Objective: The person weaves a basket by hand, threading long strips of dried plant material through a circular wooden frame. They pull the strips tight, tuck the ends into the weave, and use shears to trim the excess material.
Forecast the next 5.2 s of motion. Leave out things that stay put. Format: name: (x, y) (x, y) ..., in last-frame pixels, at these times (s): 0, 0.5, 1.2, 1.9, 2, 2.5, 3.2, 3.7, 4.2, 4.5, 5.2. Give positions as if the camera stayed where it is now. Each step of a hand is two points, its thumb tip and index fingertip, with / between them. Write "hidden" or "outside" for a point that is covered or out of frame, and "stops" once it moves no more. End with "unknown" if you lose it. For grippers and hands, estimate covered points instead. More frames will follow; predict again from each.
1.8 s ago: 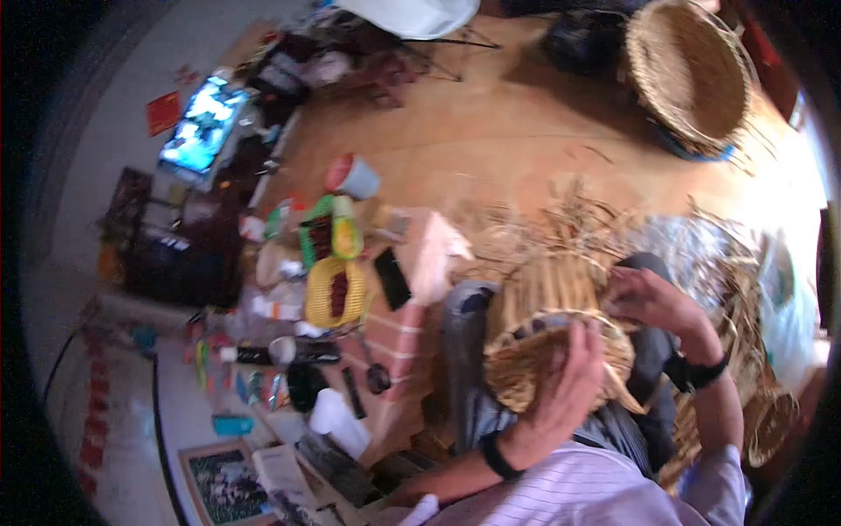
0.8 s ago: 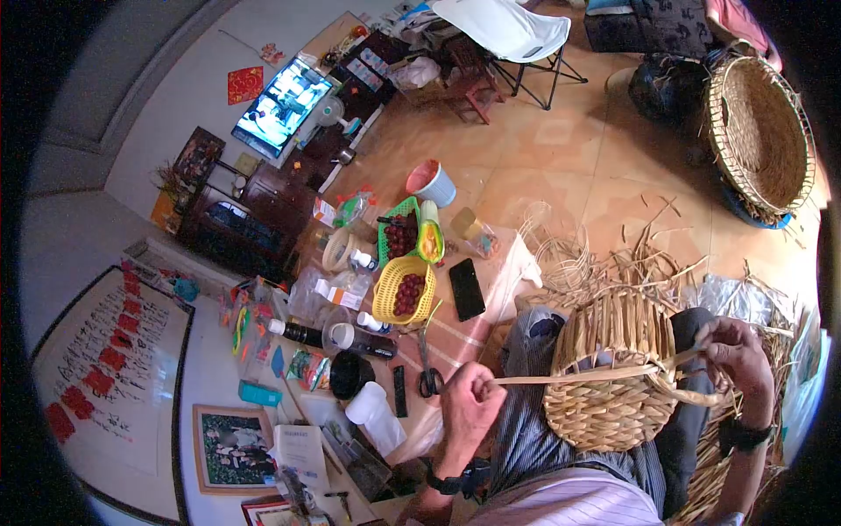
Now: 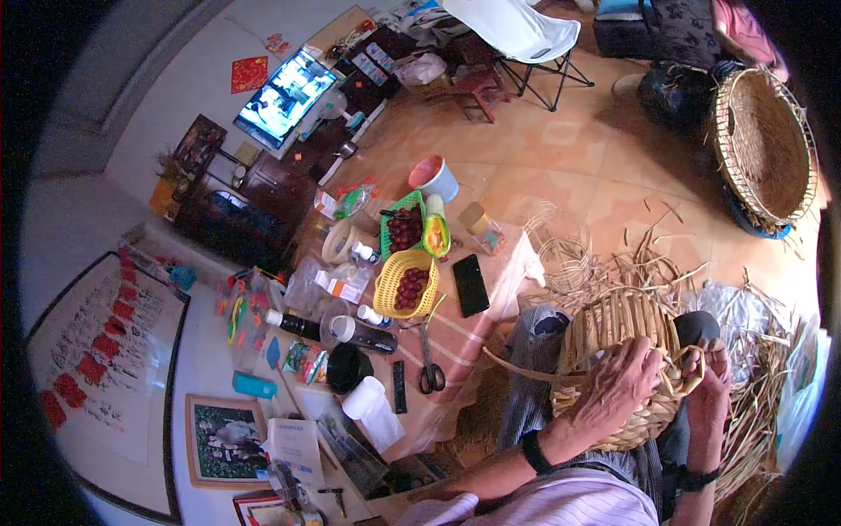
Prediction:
small partly woven straw basket: (618, 368) (618, 369) (620, 368) (617, 367) (617, 366) (619, 366) (632, 354) (622, 356) (618, 359) (617, 359) (613, 366)
long dried reed weaving strip: (568, 379) (639, 378) (627, 380) (620, 392) (618, 391) (615, 392) (614, 388) (596, 388) (596, 392) (598, 392) (603, 382)
left hand: (652, 380)/(650, 357) (618, 396)/(622, 382) (597, 394)/(606, 379) (583, 413)/(590, 400) (583, 411)/(591, 398) (572, 413)/(581, 404) (565, 407)/(565, 400) (543, 398)/(549, 392) (538, 403)/(543, 400) (535, 409)/(543, 407) (543, 391)/(549, 389)
right hand: (704, 360)/(711, 344) (678, 347)/(680, 344) (671, 392)/(694, 360) (670, 376)/(677, 357) (675, 366)/(677, 354) (673, 368)/(670, 366) (657, 374)/(679, 354) (648, 377)/(672, 361) (649, 374)/(670, 366) (660, 365)/(667, 366) (675, 361)/(676, 363)

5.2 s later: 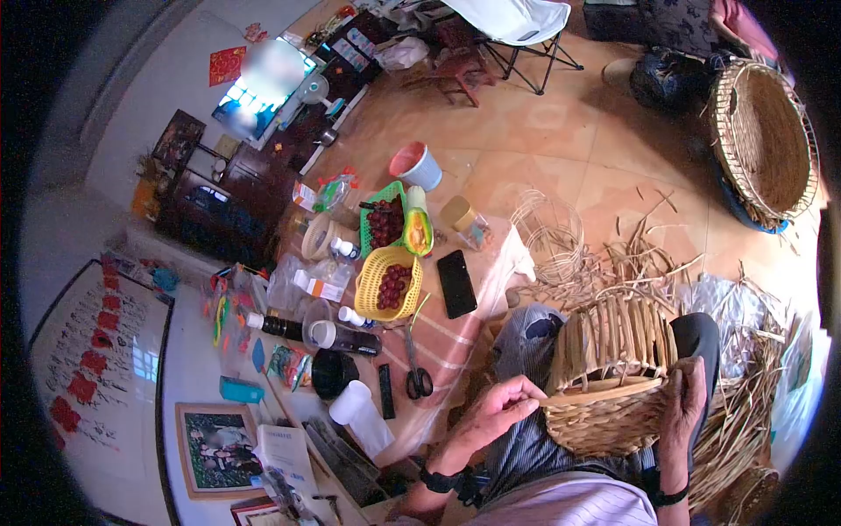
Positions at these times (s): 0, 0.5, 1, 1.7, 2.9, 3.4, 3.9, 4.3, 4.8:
small partly woven straw basket: (610, 376) (615, 380) (614, 379) (613, 382) (632, 380) (632, 380) (622, 379) (611, 377) (612, 375)
long dried reed weaving strip: (599, 396) (607, 390) (604, 388) (576, 390) (614, 423) (648, 382) (671, 371) (666, 358) (660, 358)
left hand: (535, 405)/(541, 402) (555, 400)/(558, 395) (551, 383)/(544, 382) (497, 396)/(492, 396) (615, 432)/(612, 420) (644, 390)/(646, 374) (640, 376)/(658, 332) (635, 371)/(649, 326) (641, 371)/(654, 338)
right hand: (675, 374)/(676, 376) (686, 364)/(680, 378) (680, 366)/(679, 379) (682, 368)/(680, 376) (626, 426)/(620, 418) (656, 399)/(664, 385) (672, 389)/(682, 383) (672, 364)/(680, 371) (665, 367)/(675, 366)

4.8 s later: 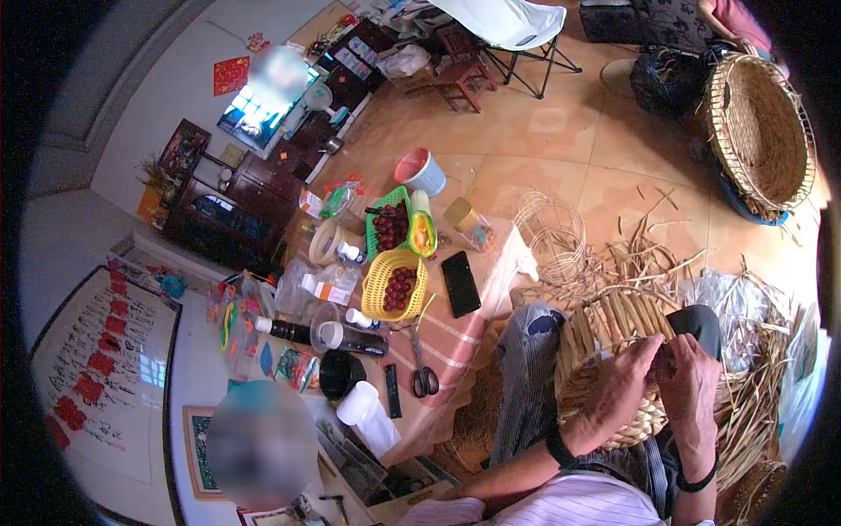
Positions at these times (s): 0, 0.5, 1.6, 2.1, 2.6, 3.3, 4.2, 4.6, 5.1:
long dried reed weaving strip: (661, 347) (665, 333) (666, 331) (666, 331) (673, 388) (675, 395) (676, 405) stops
right hand: (666, 356)/(676, 355) (663, 364)/(663, 350) (658, 363)/(660, 353) (668, 352)/(672, 344) (661, 344)/(667, 326) (660, 349)/(663, 318) (659, 346)/(662, 331) stops

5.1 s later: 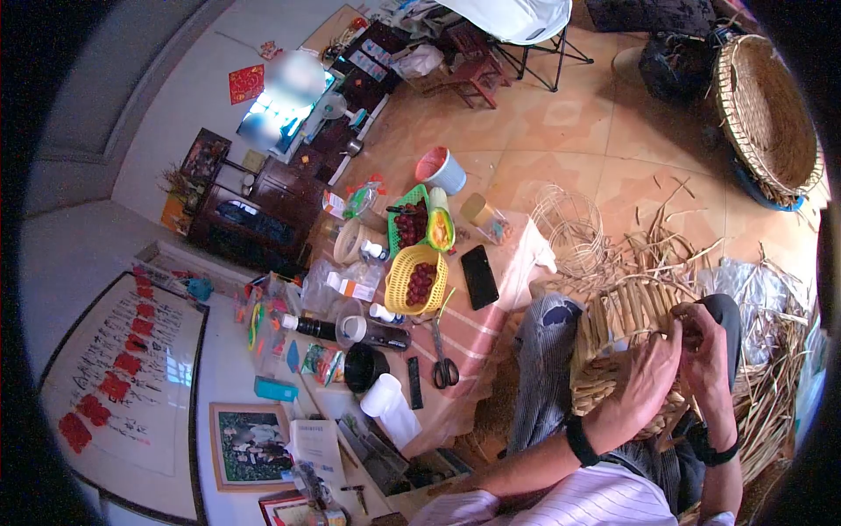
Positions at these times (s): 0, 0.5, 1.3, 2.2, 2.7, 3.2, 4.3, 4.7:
long dried reed weaving strip: (685, 401) (677, 332) (677, 338) (626, 353) (597, 355) (661, 344) (592, 361) (587, 357)
left hand: (659, 358)/(666, 318) (658, 367)/(666, 332) (659, 346)/(665, 329) (571, 355)/(570, 352) (488, 351)/(482, 354) (620, 357)/(626, 343) (545, 372)/(531, 369) (538, 365)/(522, 363)
right hand: (673, 328)/(675, 316) (680, 343)/(684, 316) (682, 364)/(680, 349) (700, 387)/(704, 376) (719, 372)/(715, 352) (693, 364)/(690, 354) (661, 351)/(670, 347) (660, 353)/(665, 347)

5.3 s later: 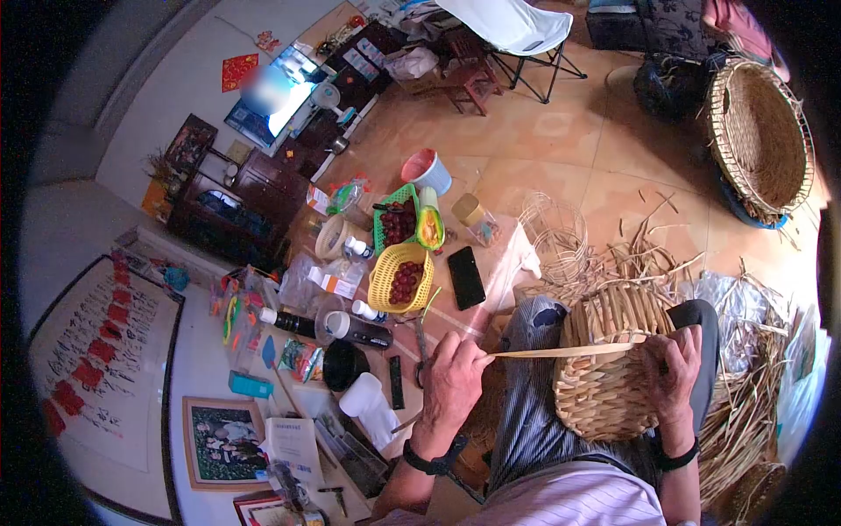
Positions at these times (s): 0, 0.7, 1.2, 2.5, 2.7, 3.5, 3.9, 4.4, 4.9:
long dried reed weaving strip: (562, 351) (617, 346) (609, 349) (651, 331) (654, 333) (631, 347) (619, 348) (585, 351) (527, 369)
left hand: (488, 355)/(476, 357) (586, 353)/(571, 354) (568, 340)/(564, 353) (637, 338)/(640, 336) (639, 337)/(642, 336) (609, 365)/(628, 352) (584, 355)/(591, 348) (571, 362)/(567, 350) (494, 381)/(488, 368)
right hand: (652, 351)/(658, 340) (686, 339)/(682, 330) (683, 341)/(679, 335) (661, 356)/(664, 344) (662, 355)/(668, 341) (659, 395)/(663, 366) (664, 352)/(681, 340) (619, 369)/(618, 351) (585, 367)/(595, 352)

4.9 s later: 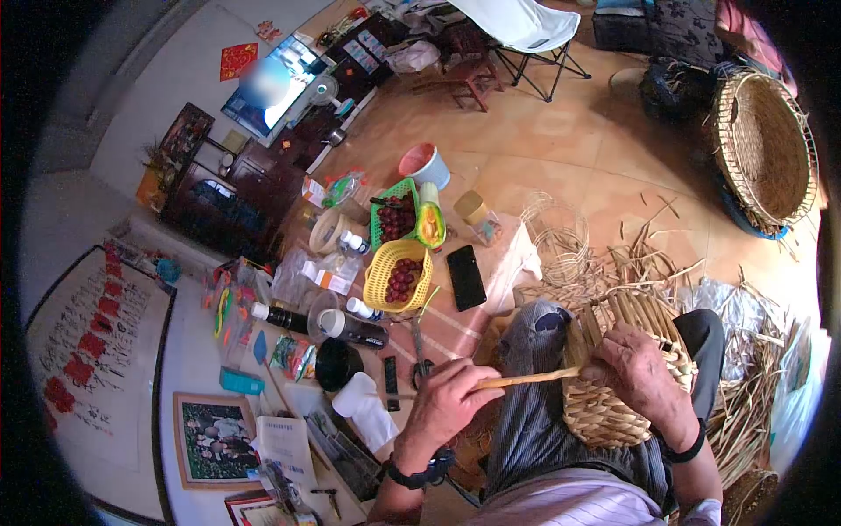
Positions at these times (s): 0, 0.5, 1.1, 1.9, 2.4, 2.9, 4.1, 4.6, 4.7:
long dried reed weaving strip: (532, 377) (498, 404) (603, 429) (630, 357) (614, 346) (618, 344) (596, 352) (638, 366) (637, 356)
left hand: (497, 390)/(492, 376) (416, 389)/(419, 385) (578, 433)/(576, 427) (606, 359)/(611, 327) (610, 348)/(610, 322) (616, 354)/(617, 338) (546, 352)/(542, 351) (565, 323)/(568, 330) (568, 323)/(567, 326)
right hand: (591, 377)/(602, 362) (589, 429)/(598, 411) (636, 438)/(633, 412) (653, 367)/(658, 358) (631, 360)/(634, 350) (639, 366)/(635, 347) (677, 376)/(682, 366) (685, 408)/(690, 400) (682, 382)/(690, 376)

